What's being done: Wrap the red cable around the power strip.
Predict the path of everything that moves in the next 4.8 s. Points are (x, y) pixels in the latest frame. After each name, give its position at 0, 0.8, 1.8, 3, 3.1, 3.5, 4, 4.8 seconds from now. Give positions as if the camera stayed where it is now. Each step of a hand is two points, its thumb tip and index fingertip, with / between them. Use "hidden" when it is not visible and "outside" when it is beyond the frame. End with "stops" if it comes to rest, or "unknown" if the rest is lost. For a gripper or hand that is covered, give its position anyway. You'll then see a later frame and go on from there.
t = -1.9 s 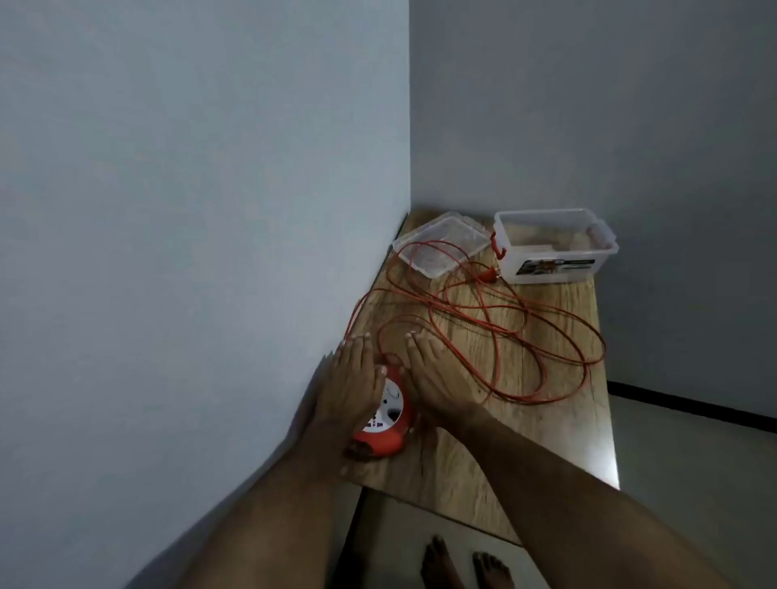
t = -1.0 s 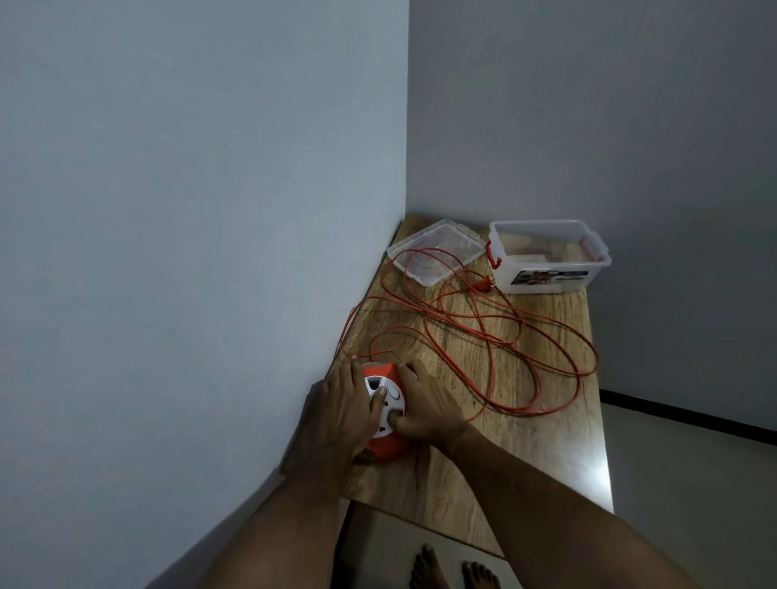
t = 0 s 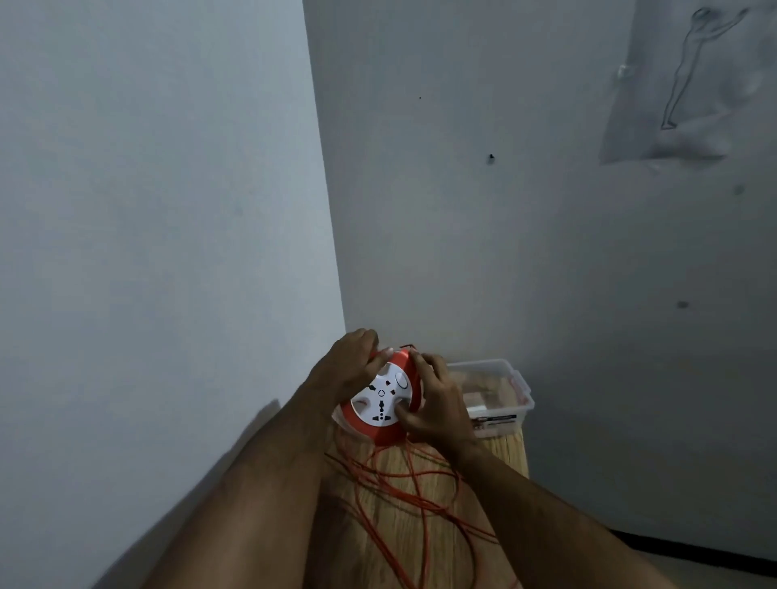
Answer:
round red and white power strip reel: (382, 396) (364, 391) (393, 373) (393, 369) (395, 375) (381, 373) (385, 379) (381, 381)
red cable: (413, 495) (389, 489) (380, 474) (385, 476) (384, 477) (390, 477) (395, 479) (385, 484)
left hand: (391, 350)/(374, 356) (391, 345)/(374, 361) (410, 332)/(392, 344) (414, 327)/(393, 341) (416, 332)/(394, 345) (404, 329)/(387, 344) (411, 335)/(393, 349) (405, 337)/(388, 353)
right hand: (394, 404)/(411, 350) (373, 407)/(345, 391) (393, 354)/(413, 374) (382, 358)/(414, 357) (395, 357)/(418, 378) (375, 393)/(372, 367) (385, 409)/(377, 367) (387, 372)/(394, 363)

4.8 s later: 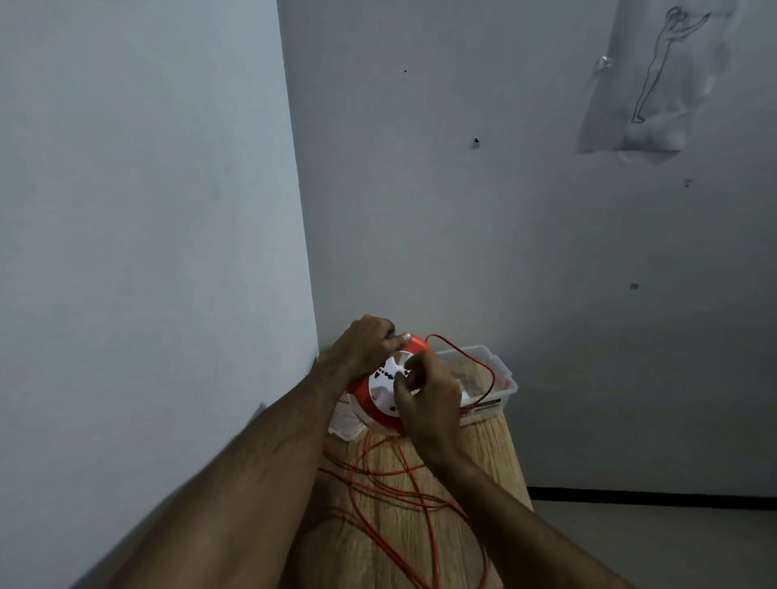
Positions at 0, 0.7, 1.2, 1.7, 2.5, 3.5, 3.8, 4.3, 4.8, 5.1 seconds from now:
left hand: (408, 333)/(388, 350) (420, 336)/(398, 352) (420, 343)/(396, 356) (410, 337)/(387, 357) (414, 337)/(396, 355) (418, 341)/(400, 356) (415, 341)/(392, 360) (401, 340)/(382, 360) (413, 346)/(394, 360) (417, 345)/(395, 361)
right hand: (397, 373)/(404, 363) (385, 413)/(388, 370) (396, 365)/(414, 393) (399, 427)/(379, 401) (381, 394)/(400, 361) (386, 427)/(386, 378) (376, 383)/(404, 369) (390, 438)/(377, 388) (383, 417)/(384, 379) (383, 383)/(412, 377)

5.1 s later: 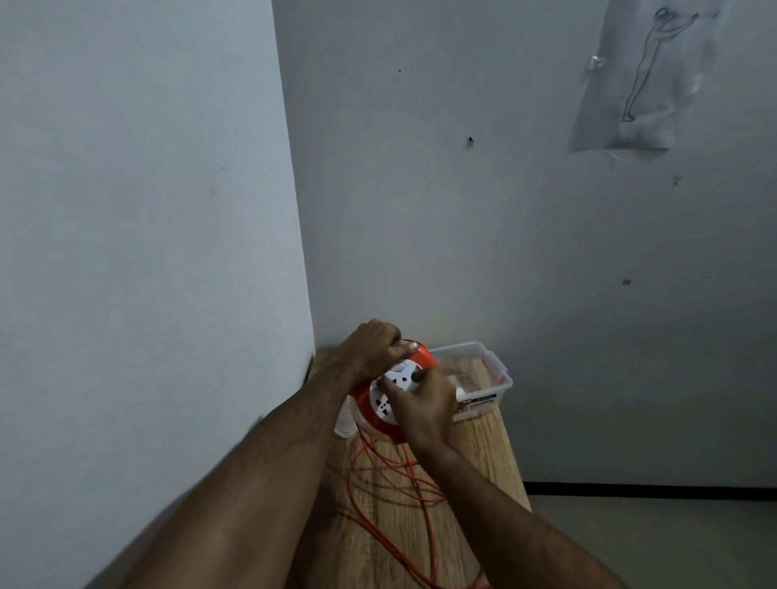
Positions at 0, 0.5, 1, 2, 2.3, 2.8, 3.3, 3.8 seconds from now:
right hand: (381, 378)/(408, 372) (384, 417)/(383, 375) (377, 404)/(385, 364) (392, 430)/(379, 382) (395, 432)/(381, 397) (380, 388)/(402, 364) (381, 393)/(391, 366) (391, 435)/(381, 380)

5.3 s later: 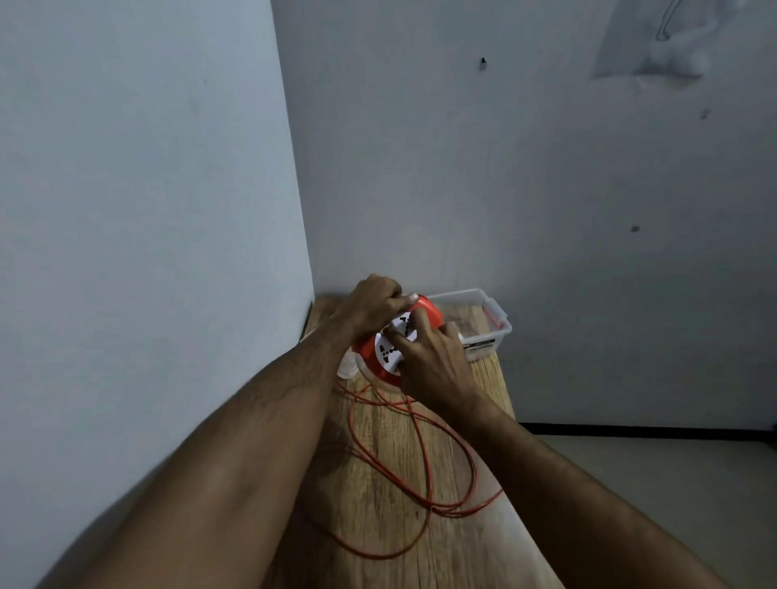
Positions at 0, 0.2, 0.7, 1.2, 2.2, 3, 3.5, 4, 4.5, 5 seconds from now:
red cable: (415, 461) (414, 462) (404, 476) (410, 474) (403, 477) (409, 471) (396, 477) stops
right hand: (395, 380)/(392, 328) (384, 361)/(396, 326) (379, 330)/(405, 338) (393, 382)/(387, 334) (376, 337)/(410, 330) (391, 379)/(383, 332) (381, 335)/(408, 323) (388, 350)/(391, 319) (391, 361)/(390, 321) (386, 328)/(419, 332)

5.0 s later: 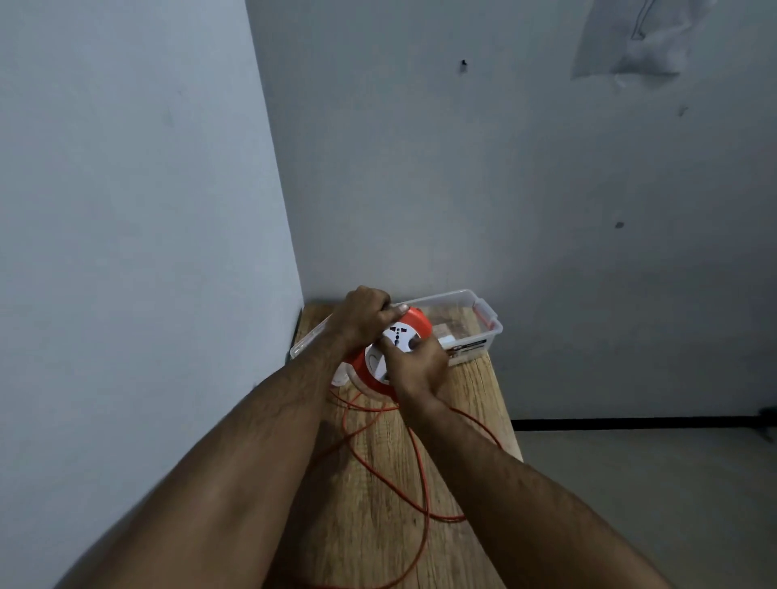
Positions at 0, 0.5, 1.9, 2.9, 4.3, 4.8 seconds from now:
red cable: (395, 488) (393, 488) (391, 486) (387, 484) (387, 483) (378, 479)
right hand: (376, 334)/(409, 336) (385, 372)/(380, 328) (382, 355)/(386, 333) (378, 328)/(410, 330) (373, 351)/(390, 323) (377, 342)/(397, 331)

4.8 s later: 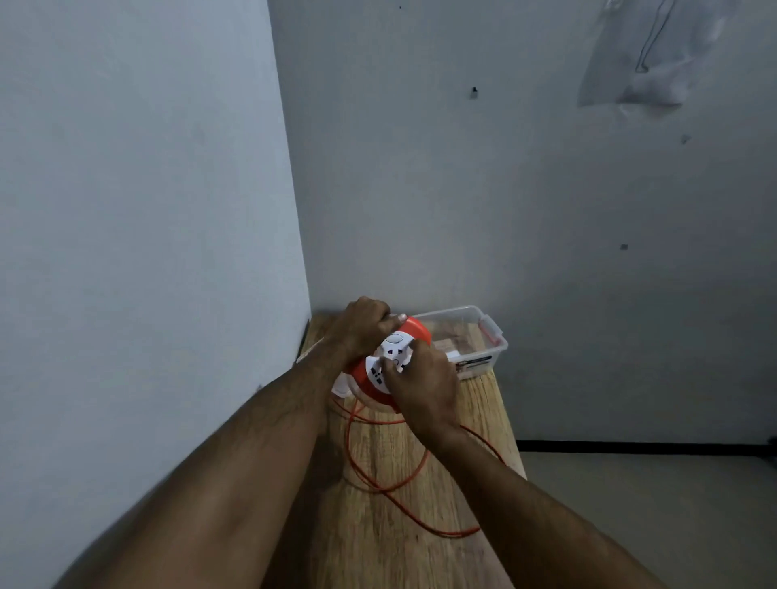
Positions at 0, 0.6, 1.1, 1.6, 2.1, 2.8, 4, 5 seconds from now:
left hand: (401, 313)/(379, 330) (410, 314)/(391, 331) (408, 309)/(387, 327) (401, 304)/(383, 324) (408, 310)/(392, 328) (415, 318)/(395, 332) stops
right hand: (386, 353)/(405, 343) (389, 389)/(381, 349) (380, 346)/(410, 340) (395, 350)/(412, 321) (386, 385)/(385, 332) (401, 341)/(424, 367) (384, 372)/(398, 338) (388, 405)/(382, 351)

